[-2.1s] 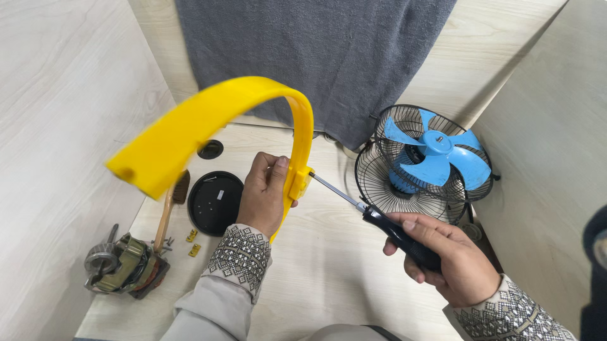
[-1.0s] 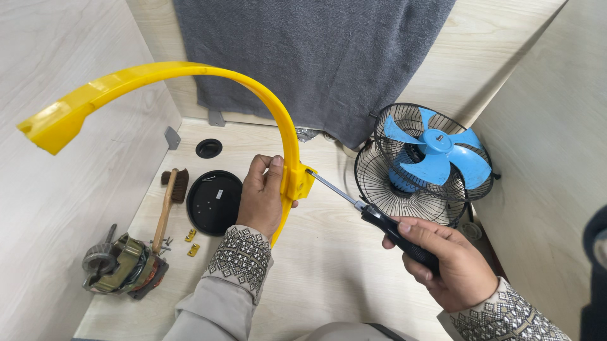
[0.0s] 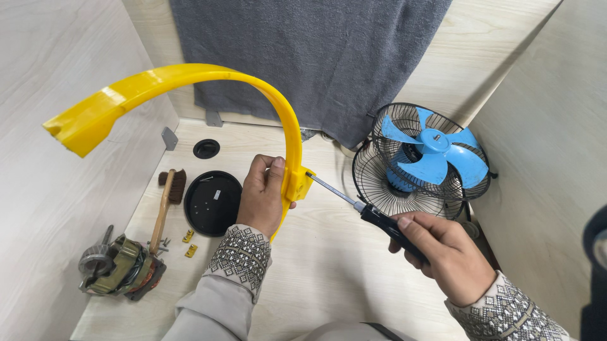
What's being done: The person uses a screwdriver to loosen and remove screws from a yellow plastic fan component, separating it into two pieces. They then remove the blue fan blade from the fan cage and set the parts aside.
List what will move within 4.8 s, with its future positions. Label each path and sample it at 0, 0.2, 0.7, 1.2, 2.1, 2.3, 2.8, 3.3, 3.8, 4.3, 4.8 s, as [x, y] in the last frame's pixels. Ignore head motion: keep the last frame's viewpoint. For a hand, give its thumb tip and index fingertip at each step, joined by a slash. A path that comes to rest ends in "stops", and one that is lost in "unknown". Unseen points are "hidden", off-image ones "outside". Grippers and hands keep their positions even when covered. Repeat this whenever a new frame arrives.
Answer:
curved yellow plastic fan bracket: [270, 94] [268, 96] [268, 97] [268, 98] [269, 99] [269, 100] [270, 80] [270, 82] [276, 78] [276, 88] [271, 90]
black-handled screwdriver: [373, 215] [370, 214] [370, 215] [369, 216] [369, 212] [369, 212] [374, 196] [371, 193] [371, 205] [371, 210] [368, 210]
left hand: [279, 157]/[287, 169] [278, 160]/[285, 170] [278, 161]/[286, 172] [279, 162]/[286, 173] [280, 163]/[286, 175] [280, 163]/[287, 173] [282, 148]/[287, 158] [278, 149]/[286, 156] [283, 149]/[289, 160] [283, 154]/[289, 165] [280, 154]/[285, 167]
right hand: [398, 222]/[388, 223] [386, 246]/[386, 216] [382, 245]/[387, 214] [393, 229]/[386, 219] [391, 230]/[391, 218] [392, 223]/[385, 217] [406, 207]/[391, 200] [404, 197]/[394, 199] [390, 227]/[393, 207] [391, 228]/[389, 219] [388, 224]/[384, 214]

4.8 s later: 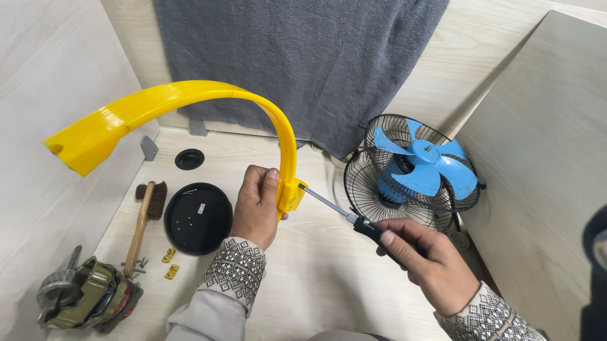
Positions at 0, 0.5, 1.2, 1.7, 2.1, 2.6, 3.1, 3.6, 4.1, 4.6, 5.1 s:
black-handled screwdriver: [364, 226] [366, 224] [374, 214] [374, 218] [370, 220] [372, 216] [377, 205] [378, 207] stops
left hand: [274, 170]/[279, 183] [277, 169]/[281, 182] [278, 170]/[283, 182] [280, 167]/[285, 180] [277, 167]/[283, 176] [276, 166]/[284, 174] [275, 163]/[284, 172] [278, 163]/[287, 172] stops
right hand: [385, 240]/[380, 230] [386, 242]/[385, 222] [389, 242]/[391, 214] [385, 246]/[395, 217] [387, 250]/[384, 221] [390, 247]/[392, 220] [400, 239]/[403, 207] [396, 237]/[402, 206] [393, 241]/[398, 210] [400, 243]/[403, 210] [396, 244]/[401, 198]

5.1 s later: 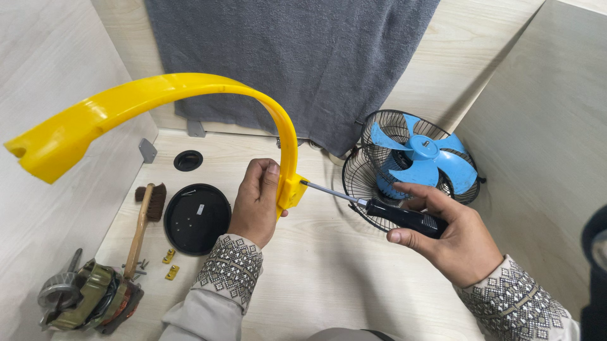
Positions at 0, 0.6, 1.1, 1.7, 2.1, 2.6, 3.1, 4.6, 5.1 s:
curved yellow plastic fan bracket: [265, 99] [264, 101] [264, 101] [266, 102] [266, 103] [265, 103] [265, 104] [276, 106] [276, 104]
black-handled screwdriver: [375, 207] [371, 214] [368, 217] [370, 217] [368, 218] [368, 218] [368, 216] [372, 222] [371, 231]
right hand: [392, 240]/[397, 193] [393, 231]/[388, 217] [388, 248]/[385, 217] [380, 250]/[384, 210] [382, 249]/[384, 215] [398, 227]/[392, 221] [395, 234]/[390, 221] [381, 252]/[386, 218] [386, 257]/[383, 222]

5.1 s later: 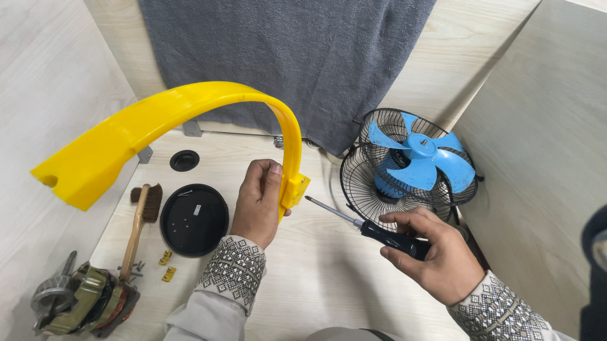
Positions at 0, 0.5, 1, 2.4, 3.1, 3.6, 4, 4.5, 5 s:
curved yellow plastic fan bracket: [273, 102] [297, 113] [323, 119] [307, 109] [286, 119] [290, 118] [301, 134] [301, 145] [301, 135]
black-handled screwdriver: [370, 229] [391, 210] [365, 199] [361, 210] [359, 239] [358, 226] [361, 224] [364, 228] [363, 233]
left hand: [276, 165]/[285, 173] [291, 168]/[298, 174] [307, 174]/[313, 179] [307, 177]/[309, 182] [285, 179]/[285, 184] [281, 171]/[280, 175] [286, 169]/[283, 178] stops
right hand: [385, 256]/[381, 220] [367, 225]/[369, 226] [342, 204]/[339, 206] [363, 218]/[343, 206] [373, 258]/[359, 234] [376, 253]/[367, 222] [378, 249]/[375, 224] [377, 244]/[373, 226] [376, 258]/[369, 231]

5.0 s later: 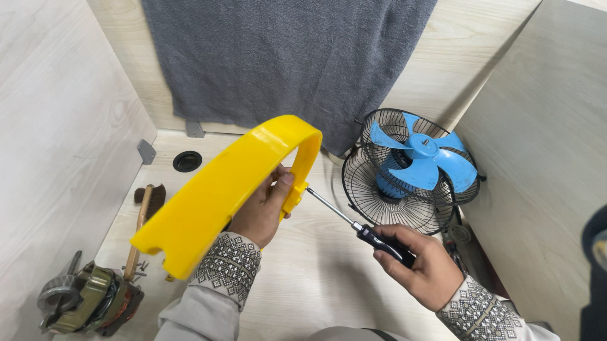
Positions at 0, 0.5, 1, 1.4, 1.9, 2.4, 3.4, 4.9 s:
curved yellow plastic fan bracket: [303, 135] [325, 170] [328, 156] [310, 123] [335, 122] [383, 150] [335, 125] [357, 103]
black-handled screwdriver: [365, 234] [373, 229] [379, 235] [373, 233] [355, 207] [360, 202] [356, 195] [368, 189]
left hand: [290, 173]/[290, 180] [295, 177]/[294, 178] [291, 176]/[284, 174] [291, 191]/[287, 194] [318, 196]/[317, 198] [329, 190]/[318, 190] [310, 178]/[307, 181] [326, 176]/[324, 183]
right hand: [378, 259]/[371, 232] [379, 249]/[381, 221] [374, 254]/[384, 227] [367, 245]/[368, 241] [334, 213]/[335, 218] [340, 211]/[340, 212] [334, 208]/[333, 204] [345, 196]/[343, 199]

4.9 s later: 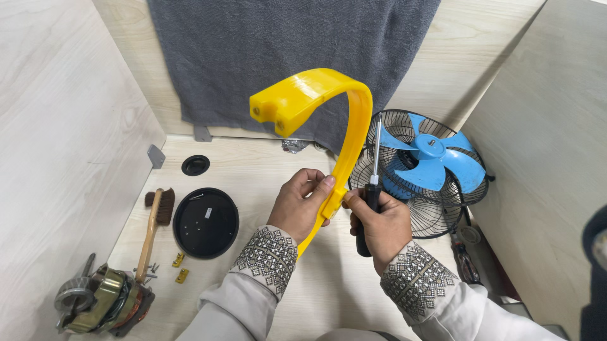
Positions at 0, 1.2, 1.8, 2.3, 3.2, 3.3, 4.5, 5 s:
curved yellow plastic fan bracket: [360, 104] [308, 121] [314, 121] [312, 117] [318, 121] [320, 121] [312, 113] [312, 114]
black-handled screwdriver: [373, 189] [364, 239] [365, 239] [367, 239] [369, 230] [370, 230] [374, 217] [376, 216]
left hand: [331, 177]/[329, 184] [291, 180]/[291, 186] [296, 179]/[296, 185] [298, 178]/[299, 185] [297, 176]/[296, 182] [298, 178]/[296, 185] [294, 174]/[293, 180] [295, 172]/[296, 178]
right hand: [350, 197]/[348, 200] [372, 258]/[361, 229] [376, 259]/[365, 231] [372, 263]/[368, 233] [385, 250]/[379, 235] [386, 255]/[383, 237] [393, 247]/[389, 219] [390, 245]/[391, 214]

